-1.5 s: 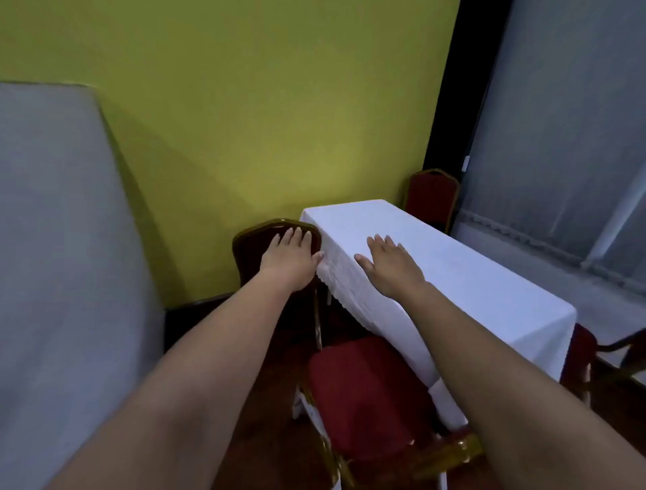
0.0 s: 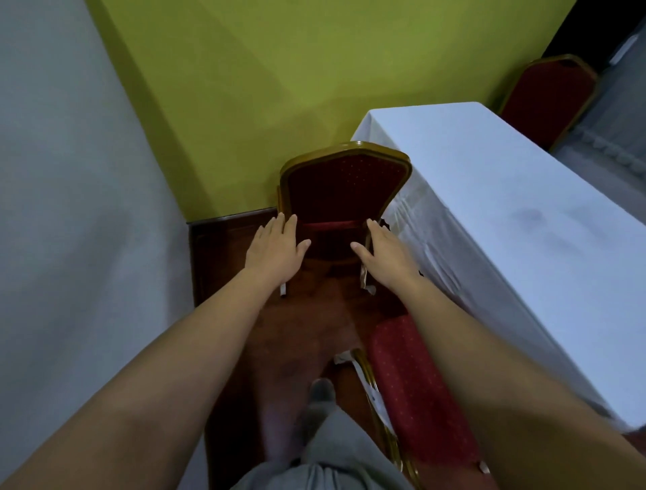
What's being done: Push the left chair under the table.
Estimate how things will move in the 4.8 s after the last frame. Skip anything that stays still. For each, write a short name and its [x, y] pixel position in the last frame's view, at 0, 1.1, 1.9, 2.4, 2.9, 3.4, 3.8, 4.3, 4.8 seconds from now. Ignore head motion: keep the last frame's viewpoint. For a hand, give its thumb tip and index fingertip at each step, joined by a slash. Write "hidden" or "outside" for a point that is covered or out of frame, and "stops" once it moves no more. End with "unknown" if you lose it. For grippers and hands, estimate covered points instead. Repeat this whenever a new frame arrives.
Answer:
red banquet chair with gold frame: [335, 210] [338, 177] [334, 187] [319, 203] [310, 205] [308, 205] [310, 194] [332, 170] [325, 159]
left hand: [306, 236]/[290, 211] [339, 163]/[327, 131] [320, 173]/[310, 139] [298, 171]/[286, 151] [286, 166]/[274, 153] [273, 161]/[264, 151] [283, 150]/[275, 141] [322, 132]/[315, 127] [323, 131]/[322, 122]
right hand: [353, 242]/[371, 216] [363, 165]/[378, 135] [352, 176]/[367, 151] [322, 199]/[334, 171] [318, 201]/[336, 175] [297, 202]/[316, 182] [304, 189]/[325, 172] [341, 169]/[361, 155] [336, 165]/[356, 158]

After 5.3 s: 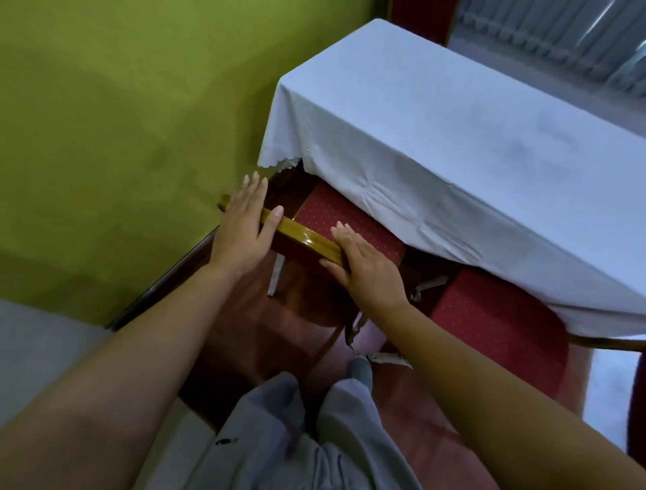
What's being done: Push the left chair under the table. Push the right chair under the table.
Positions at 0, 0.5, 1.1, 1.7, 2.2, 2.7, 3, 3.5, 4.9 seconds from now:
red banquet chair with gold frame: [317, 247] [314, 228] [319, 187] [328, 164] [330, 162] [586, 316] stops
red banquet chair with gold frame: [500, 333] [500, 333] [500, 333] [500, 333] [500, 333] [500, 333] [500, 333] [500, 333] outside
left hand: [279, 207]/[262, 177] [280, 176]/[268, 153] [293, 130]/[284, 114] [312, 107]/[301, 95] [314, 106]/[303, 94] [353, 147]/[346, 117] [390, 202]/[389, 172] [500, 303]/[494, 268] outside
right hand: [323, 260]/[337, 231] [326, 228]/[349, 198] [333, 179]/[354, 155] [349, 152]/[368, 132] [352, 149]/[375, 124] [374, 188]/[397, 159] [418, 235]/[444, 211] [556, 345]/[593, 324] outside

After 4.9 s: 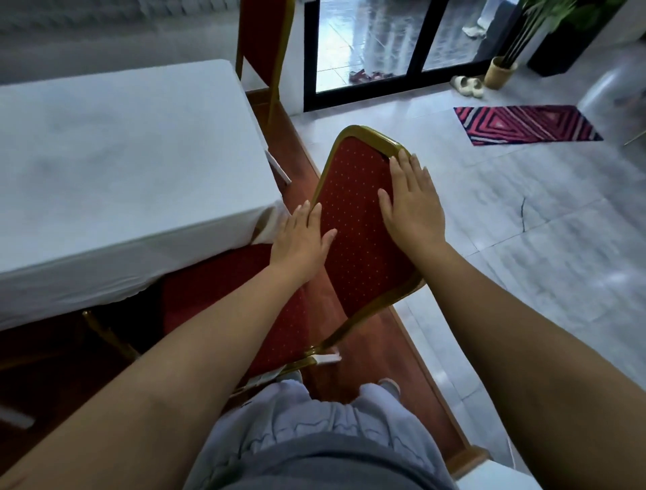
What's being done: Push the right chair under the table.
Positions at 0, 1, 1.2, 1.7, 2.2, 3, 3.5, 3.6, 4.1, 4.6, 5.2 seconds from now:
red banquet chair with gold frame: [298, 298] [317, 279] [316, 278] [318, 297] [313, 330] [303, 372] [324, 399] [325, 402] [336, 411] [335, 406] [274, 393]
left hand: [332, 226]/[314, 201] [435, 227]/[401, 190] [431, 232]/[399, 194] [429, 263]/[400, 225] [383, 378]/[343, 355] [354, 434]/[292, 474] outside outside outside outside outside
right hand: [384, 186]/[397, 156] [388, 151]/[376, 128] [387, 156]/[374, 130] [396, 187]/[370, 161] [370, 268]/[329, 251] [369, 345]/[315, 318] [402, 413]/[344, 396] [408, 405]/[344, 390] [431, 429]/[372, 403] [420, 437]/[364, 413] [330, 417]/[279, 383]

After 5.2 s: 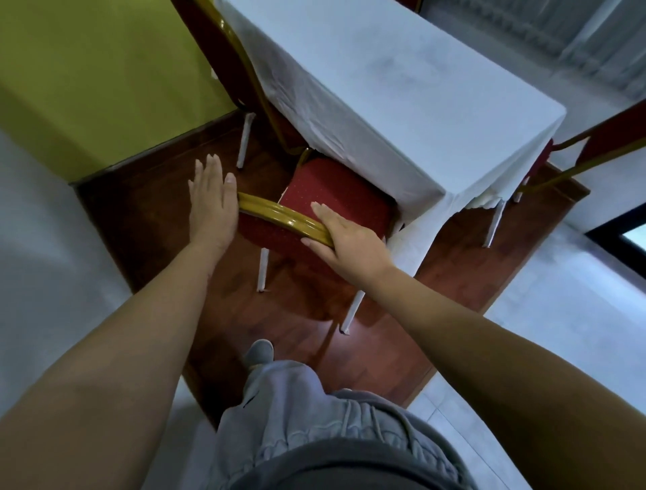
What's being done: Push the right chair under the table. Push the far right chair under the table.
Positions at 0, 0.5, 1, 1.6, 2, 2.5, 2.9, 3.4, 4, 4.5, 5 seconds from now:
red banquet chair with gold frame: [303, 230] [293, 210] [294, 193] [301, 180] [307, 170] [313, 170] [311, 168] [316, 178] stops
left hand: [227, 175]/[212, 156] [204, 124]/[200, 107] [211, 96]/[208, 82] [240, 81]/[233, 65] [256, 69]/[249, 55] [257, 71]/[250, 55] [256, 69]/[247, 54] [297, 99]/[293, 74] [422, 183]/[421, 159] [522, 215]/[519, 189] [584, 173]/[580, 152]
right hand: [305, 238]/[315, 200] [257, 186]/[278, 153] [255, 154]/[281, 131] [271, 128]/[301, 106] [283, 109]/[318, 90] [301, 126]/[319, 101] [299, 125]/[318, 101] [336, 146]/[360, 126] [467, 212]/[492, 197] [569, 248]/[596, 238] [633, 199]/outside

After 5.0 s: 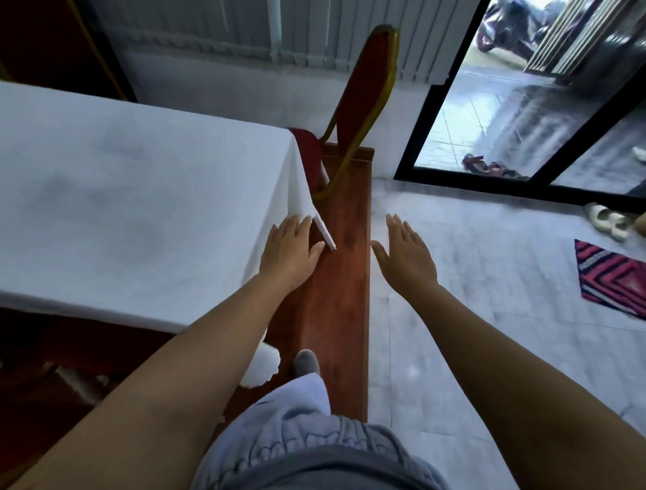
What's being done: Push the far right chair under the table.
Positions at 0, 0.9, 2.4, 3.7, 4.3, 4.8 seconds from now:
red banquet chair with gold frame: [333, 147] [333, 147] [332, 128] [337, 130] [321, 124] [296, 116]
left hand: [320, 239]/[306, 214] [360, 113]/[348, 96] [401, 82]/[382, 61] [413, 73]/[393, 56] [390, 65]/[372, 48] [362, 53]/[343, 38]
right hand: [375, 239]/[391, 215] [390, 99]/[400, 85] [387, 43]/[395, 24] [394, 40]/[397, 18] [369, 29]/[375, 9] [332, 15]/[334, 4]

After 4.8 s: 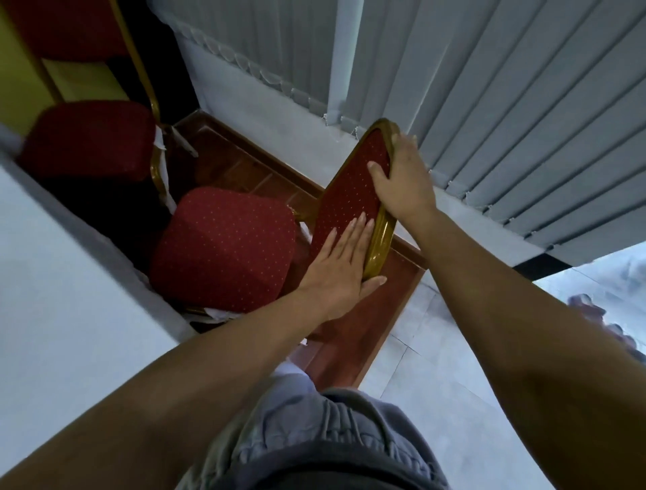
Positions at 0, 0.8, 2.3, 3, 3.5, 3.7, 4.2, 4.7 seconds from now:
red banquet chair with gold frame: [295, 240] [340, 221] [296, 168] [295, 161] [254, 154] [247, 150] [246, 134] [251, 134]
left hand: [383, 271]/[365, 220] [453, 223]/[422, 180] [380, 149]/[346, 119] [365, 136]/[329, 107] [320, 136]/[283, 108] [316, 132]/[278, 105] [295, 82]/[262, 74] [296, 65]/[262, 60]
right hand: [371, 162]/[393, 134] [417, 125]/[421, 95] [323, 71]/[312, 48] [297, 64]/[284, 40] [250, 59]/[231, 43] [239, 57]/[221, 44] [234, 50]/[211, 44] [233, 37]/[208, 36]

